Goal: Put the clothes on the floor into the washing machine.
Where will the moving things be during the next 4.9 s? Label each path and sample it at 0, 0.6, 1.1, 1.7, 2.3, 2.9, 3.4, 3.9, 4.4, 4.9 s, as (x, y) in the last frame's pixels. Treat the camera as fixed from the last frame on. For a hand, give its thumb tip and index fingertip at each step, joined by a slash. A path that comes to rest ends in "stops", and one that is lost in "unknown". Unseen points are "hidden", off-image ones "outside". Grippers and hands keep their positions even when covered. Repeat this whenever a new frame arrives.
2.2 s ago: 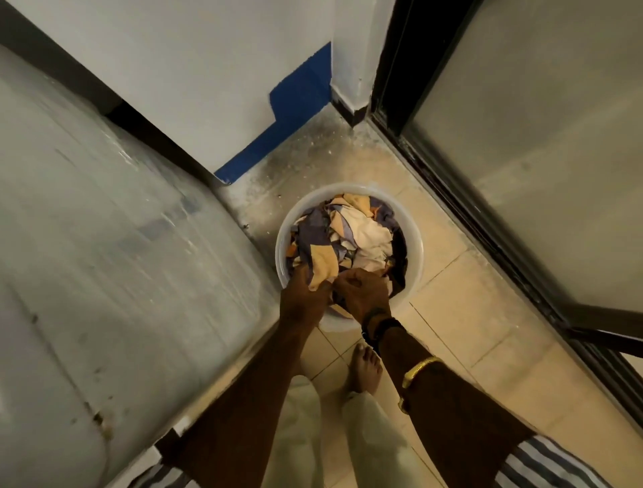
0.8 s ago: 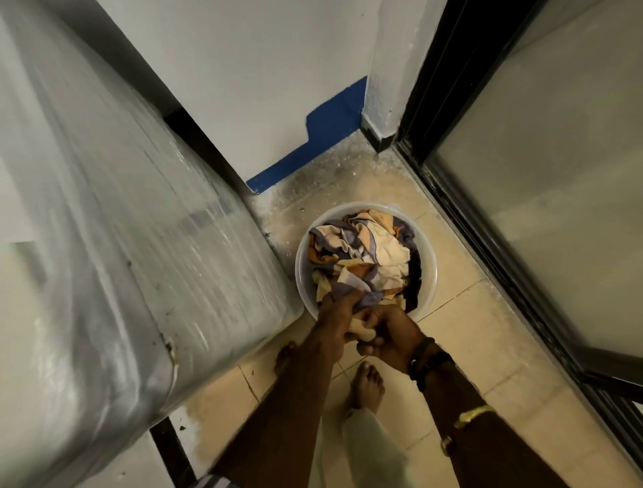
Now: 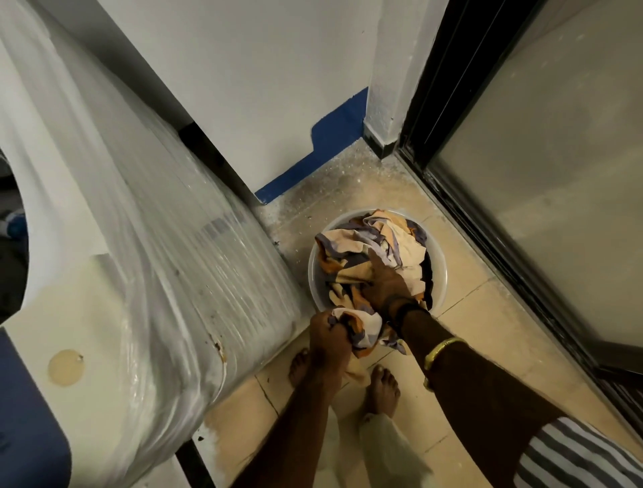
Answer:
orange, cream and purple patterned cloth: (367, 272) (376, 267) (371, 269) (366, 281) (375, 269) (368, 283) (366, 285) (382, 274) (412, 291) (498, 323)
left hand: (349, 325)/(358, 319) (366, 272)/(337, 295) (362, 287)/(356, 291) (359, 298)/(355, 301) (391, 268)/(373, 289) (356, 299)/(351, 297) (354, 298)/(351, 296) (369, 291)/(361, 286) (389, 311)/(385, 316) (473, 346)/(397, 346)
right hand: (357, 285)/(371, 251) (381, 300)/(382, 301) (393, 273)/(385, 283) (373, 280)/(395, 263) (380, 289)/(378, 292) (384, 259)/(426, 218) (383, 273)/(396, 273) (405, 272)/(417, 272) (448, 288)/(452, 277) (602, 267)/(567, 246)

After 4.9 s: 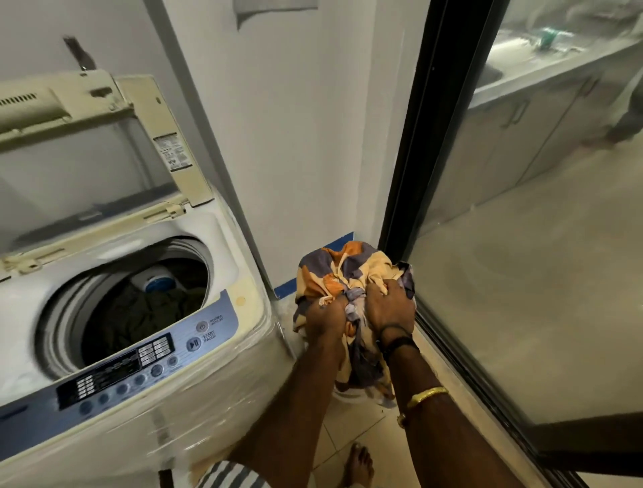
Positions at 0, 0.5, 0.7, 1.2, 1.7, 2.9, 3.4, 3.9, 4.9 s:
orange, cream and purple patterned cloth: (354, 297) (347, 267) (331, 238) (231, 188) (138, 224) (140, 271) (151, 292) (159, 303) (139, 305)
left hand: (340, 291)/(330, 305) (338, 261)/(338, 276) (309, 242)/(308, 248) (132, 172)/(146, 191) outside (67, 255)/(67, 265) unknown
right hand: (371, 281)/(377, 284) (366, 247)/(373, 249) (341, 206)/(351, 214) (180, 140)/(207, 154) outside/(48, 187) (112, 244)/(121, 254) (105, 278)/(107, 281) (138, 275)/(143, 283) (127, 278)/(128, 273)

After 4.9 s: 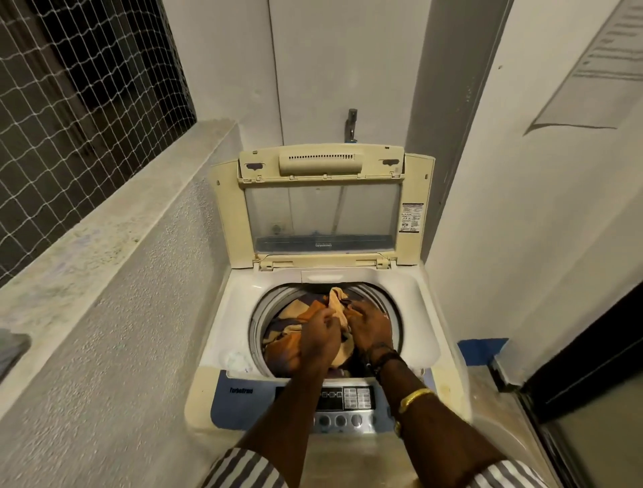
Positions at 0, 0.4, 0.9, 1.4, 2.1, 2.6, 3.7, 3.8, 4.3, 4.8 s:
orange, cream and purple patterned cloth: (311, 327) (312, 329) (324, 332) (324, 332) (324, 332) (324, 332) hidden hidden hidden hidden
brown garment with black lining: outside outside outside outside outside outside outside outside (495, 467) (488, 467)
left hand: (336, 316)/(338, 314) (343, 334)/(346, 340) (426, 352)/(424, 366) (537, 390)/(536, 396) (565, 430)/(557, 436) (550, 448)/(548, 459) (502, 482)/(485, 474) (497, 483)/(482, 476) (478, 481)/(465, 475) (467, 470)/(447, 461)
right hand: (350, 314)/(346, 308) (360, 341)/(356, 331) (440, 369)/(433, 372) (544, 401)/(537, 405) (583, 442)/(578, 450) (559, 459)/(559, 462) outside outside outside outside

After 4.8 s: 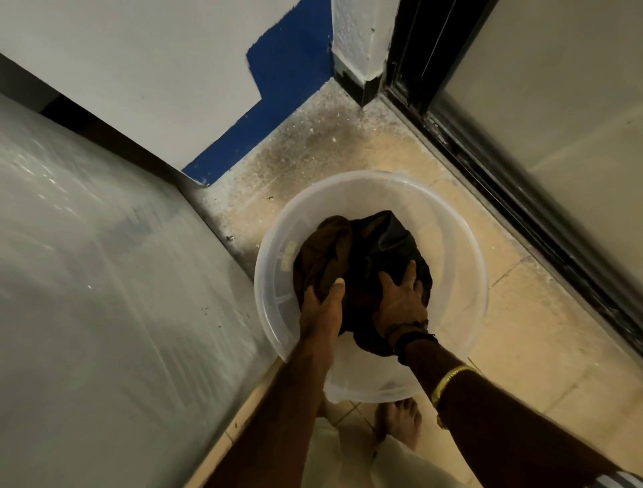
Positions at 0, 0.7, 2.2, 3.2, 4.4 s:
brown garment with black lining: (360, 277) (361, 277) (384, 302) (387, 332) (383, 305)
left hand: (339, 282)/(314, 279) (328, 301)/(312, 290) (402, 303)/(359, 313) outside/(386, 408) (498, 346)/(279, 289)
right hand: (368, 309)/(381, 272) (387, 287)/(384, 283) (539, 387)/(470, 390) (459, 285)/(444, 308) (439, 342)/(444, 306)

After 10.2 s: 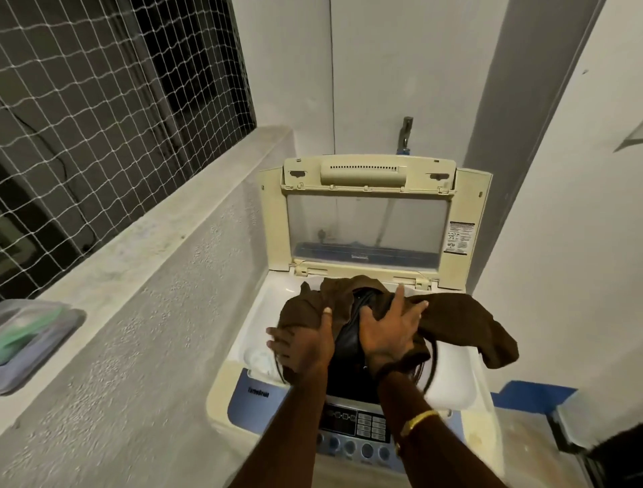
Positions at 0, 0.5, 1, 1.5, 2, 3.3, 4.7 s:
brown garment with black lining: (367, 327) (358, 331) (365, 336) (365, 335) (370, 330) (362, 349) (357, 347)
left hand: (326, 308)/(277, 330) (351, 332)/(324, 300) (349, 339)/(332, 306) (349, 339)/(331, 308) (352, 341)/(334, 308) (351, 372)/(341, 328) (345, 354)/(345, 337)
right hand: (363, 309)/(401, 287) (360, 326)/(368, 305) (429, 327)/(456, 340) (436, 315)/(448, 336) (410, 293)/(429, 301) (339, 381)/(357, 346) (343, 364)/(359, 373)

